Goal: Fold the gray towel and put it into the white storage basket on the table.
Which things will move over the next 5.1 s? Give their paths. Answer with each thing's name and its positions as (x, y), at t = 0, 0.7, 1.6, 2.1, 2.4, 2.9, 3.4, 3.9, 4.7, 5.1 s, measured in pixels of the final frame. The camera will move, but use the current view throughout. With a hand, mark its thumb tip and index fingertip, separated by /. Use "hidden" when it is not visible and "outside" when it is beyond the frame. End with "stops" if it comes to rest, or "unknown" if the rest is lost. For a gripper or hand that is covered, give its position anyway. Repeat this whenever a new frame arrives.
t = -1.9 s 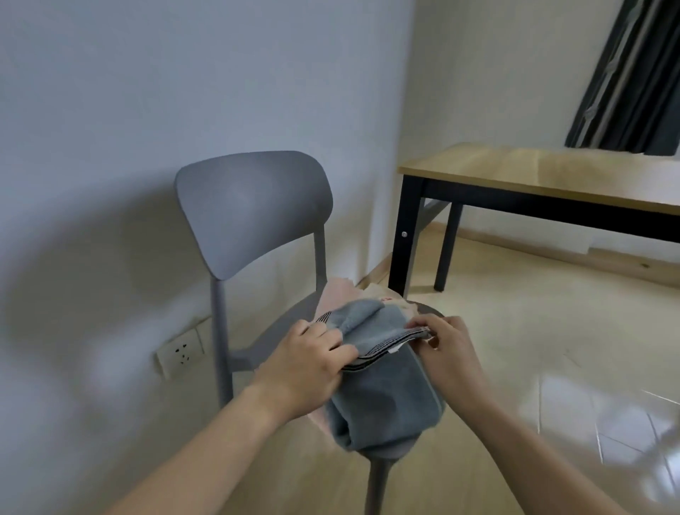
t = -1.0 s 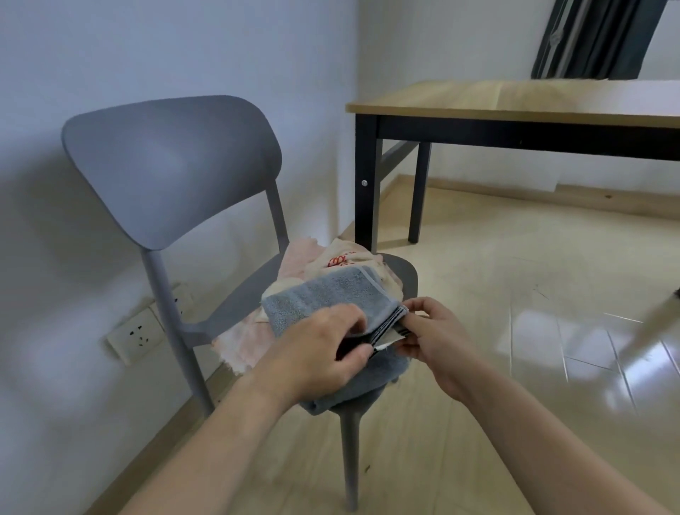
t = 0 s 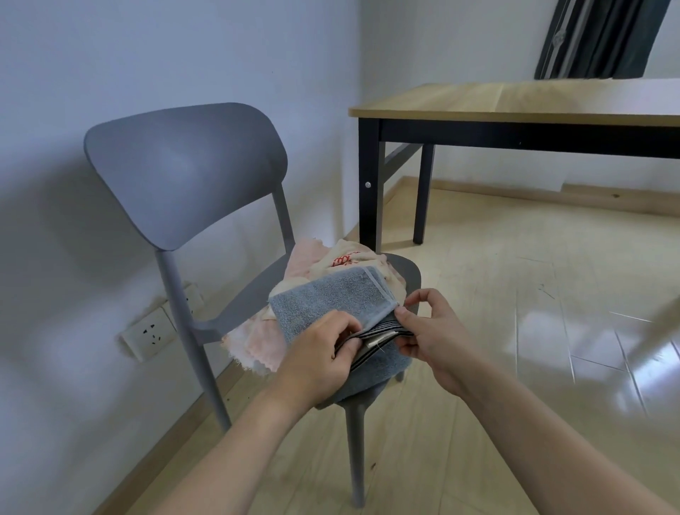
gray towel: (342, 327) (341, 323) (291, 276) (306, 193) (293, 219) (341, 350) (334, 350) (337, 349) (338, 347) (342, 341)
left hand: (358, 338)/(362, 336) (365, 342)/(371, 343) (173, 123)/(181, 123) outside outside/(183, 11) (279, 333)/(296, 328) (279, 305)/(279, 310) (279, 304)/(281, 299) (291, 314)/(296, 291) (283, 308)/(281, 282)
right hand: (395, 307)/(400, 306) (388, 299)/(385, 318) (290, 82)/(311, 94) outside outside (394, 275)/(380, 289) (356, 281)/(353, 281) (337, 282)/(334, 281) (371, 305)/(348, 285) (376, 308)/(352, 273)

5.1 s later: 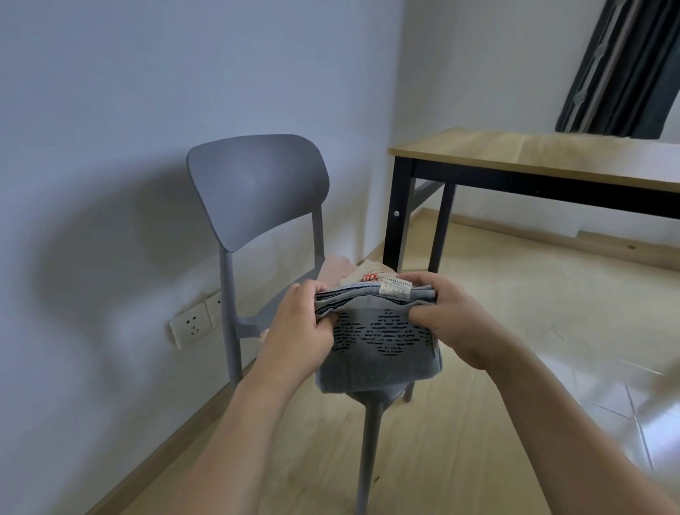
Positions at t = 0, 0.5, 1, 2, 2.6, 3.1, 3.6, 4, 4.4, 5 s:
gray towel: (378, 340) (376, 349) (372, 352) (379, 342) (382, 330) (400, 261) (485, 80) outside outside outside
left hand: (332, 308)/(332, 286) (332, 317)/(333, 308) (339, 387)/(348, 377) (344, 315)/(329, 323) (353, 291)/(343, 299) (377, 240)/(374, 244) (453, 41)/(445, 49) outside outside outside
right hand: (409, 316)/(390, 285) (415, 320)/(420, 312) (416, 384)/(414, 366) (397, 334)/(397, 336) (398, 289)/(394, 304) (417, 237)/(419, 242) (517, 63)/(514, 69) outside outside outside

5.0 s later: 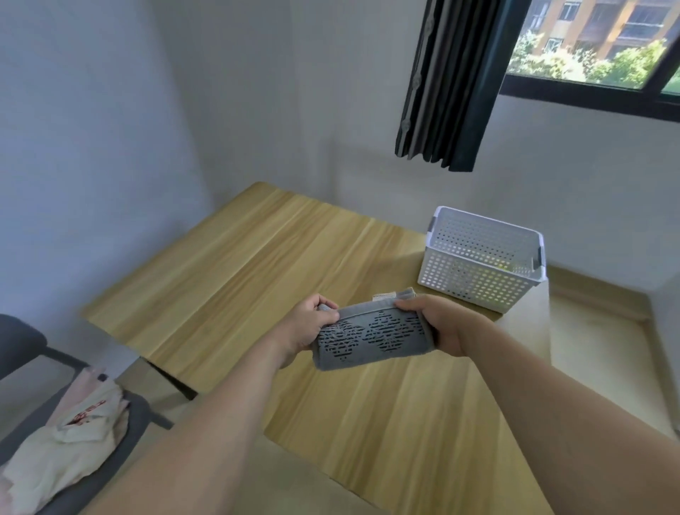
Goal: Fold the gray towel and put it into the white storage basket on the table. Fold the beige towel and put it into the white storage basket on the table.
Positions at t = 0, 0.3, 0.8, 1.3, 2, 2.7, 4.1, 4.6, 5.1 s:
gray towel: (372, 332) (451, 303) (504, 206) (460, 251) (442, 263) (492, 233) hidden hidden hidden
left hand: (338, 315)/(338, 315) (424, 287)/(420, 284) (491, 204)/(486, 199) (449, 250)/(450, 247) (447, 273)/(437, 271) (482, 228)/(472, 227) (150, 344)/(131, 300) outside outside
right hand: (392, 305)/(388, 314) (476, 276)/(465, 275) (507, 179)/(498, 174) (462, 227)/(452, 222) (441, 244)/(433, 241) (514, 214)/(504, 209) (270, 343)/(273, 296) (19, 399)/(48, 346) outside

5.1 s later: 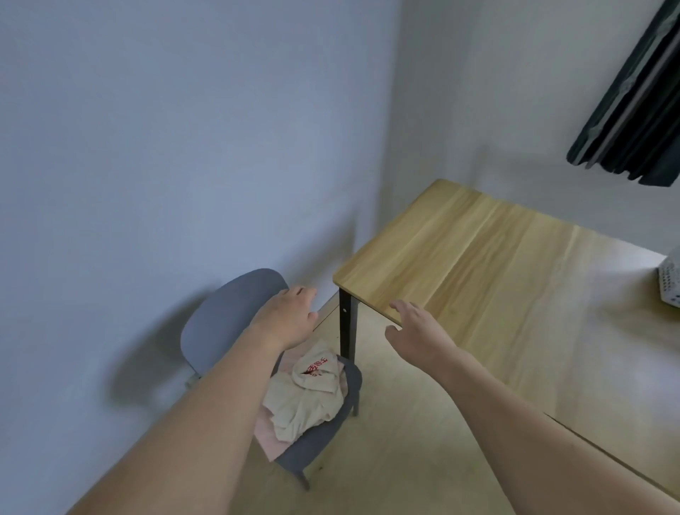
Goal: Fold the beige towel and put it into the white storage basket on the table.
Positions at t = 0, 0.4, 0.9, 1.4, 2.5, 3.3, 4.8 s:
beige towel with red lettering: (305, 395) (305, 395) (306, 397) (304, 398) outside (215, 494) (273, 456)
left hand: (312, 307)/(313, 289) (278, 322)/(282, 325) (305, 371)/(294, 386) (300, 375)/(293, 388) (120, 408)/(127, 401) (119, 344)/(129, 337) (246, 408)/(245, 417)
right hand: (388, 324)/(390, 299) (339, 330)/(339, 316) (320, 351)/(326, 344) (325, 348)/(322, 346) (312, 436)/(305, 428) (338, 382)/(330, 379) (333, 431)/(330, 435)

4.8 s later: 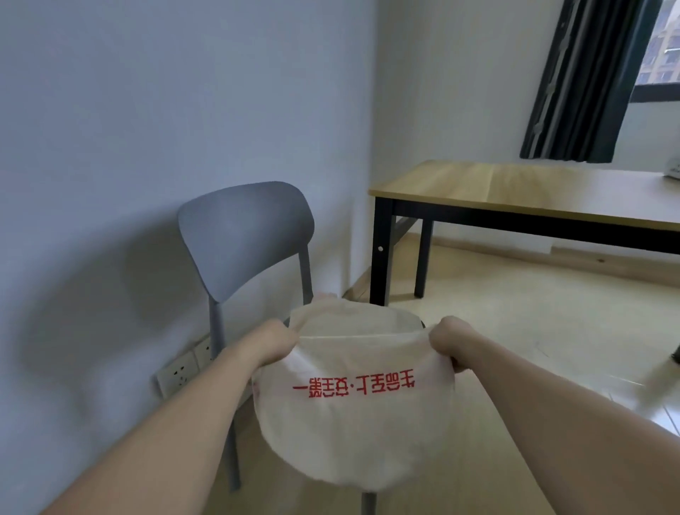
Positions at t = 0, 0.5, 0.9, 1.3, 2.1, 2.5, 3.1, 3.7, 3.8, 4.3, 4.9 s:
beige towel with red lettering: (356, 398) (361, 350) (362, 361) (361, 363) (383, 340) (416, 378) (500, 347) (358, 359) (356, 344) (383, 363) (381, 267)
left hand: (292, 336)/(290, 354) (310, 291)/(311, 294) (314, 306)/(313, 309) (324, 312)/(321, 318) (330, 334)/(321, 344) (428, 314)/(433, 330) (430, 252)/(396, 290) (277, 257)/(267, 255) (272, 242)/(260, 247) (298, 389)/(322, 392) (251, 205)/(253, 207)
right hand: (439, 343)/(436, 351) (414, 288)/(414, 292) (402, 311)/(393, 317) (395, 296)/(391, 299) (451, 220)/(432, 218) (487, 198)/(496, 202) (618, 185)/(605, 183) (477, 236)/(464, 229) (465, 234)/(455, 233) (463, 278)/(465, 287) (508, 171)/(490, 151)

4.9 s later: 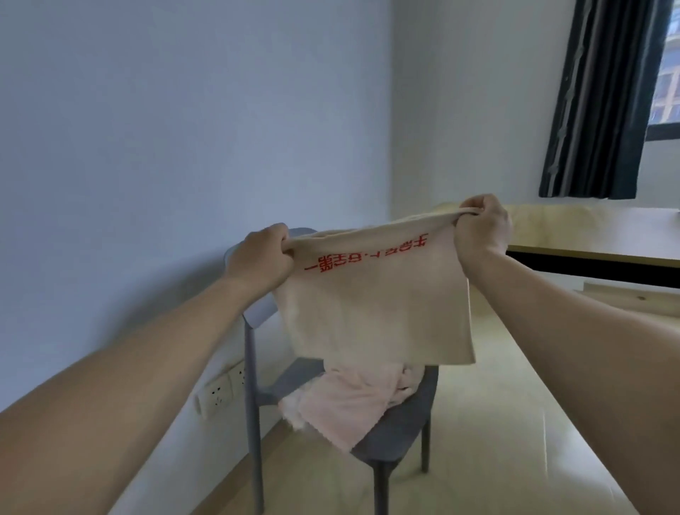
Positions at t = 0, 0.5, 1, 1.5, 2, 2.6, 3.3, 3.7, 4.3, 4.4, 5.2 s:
beige towel with red lettering: (377, 297) (391, 422) (376, 399) (374, 407) (382, 381) (388, 389) (342, 418) (338, 398) (348, 393) (348, 393) (349, 386)
left hand: (278, 250)/(279, 252) (345, 469)/(338, 457) (318, 365)/(313, 374) (317, 379)/(311, 384) (318, 340)/(312, 351) (324, 400)/(327, 394) (291, 438)/(288, 446) (287, 416)/(301, 408) (303, 404)/(311, 395) (305, 400)/(311, 396) (316, 375)/(318, 372)
right hand: (476, 221)/(461, 206) (480, 380)/(484, 391) (446, 353)/(444, 352) (427, 363)/(428, 370) (453, 345)/(447, 347) (423, 295)/(424, 292) (312, 382)/(317, 369) (340, 443)/(335, 423) (358, 443)/(363, 431) (365, 435)/(368, 424) (340, 449)/(357, 396)

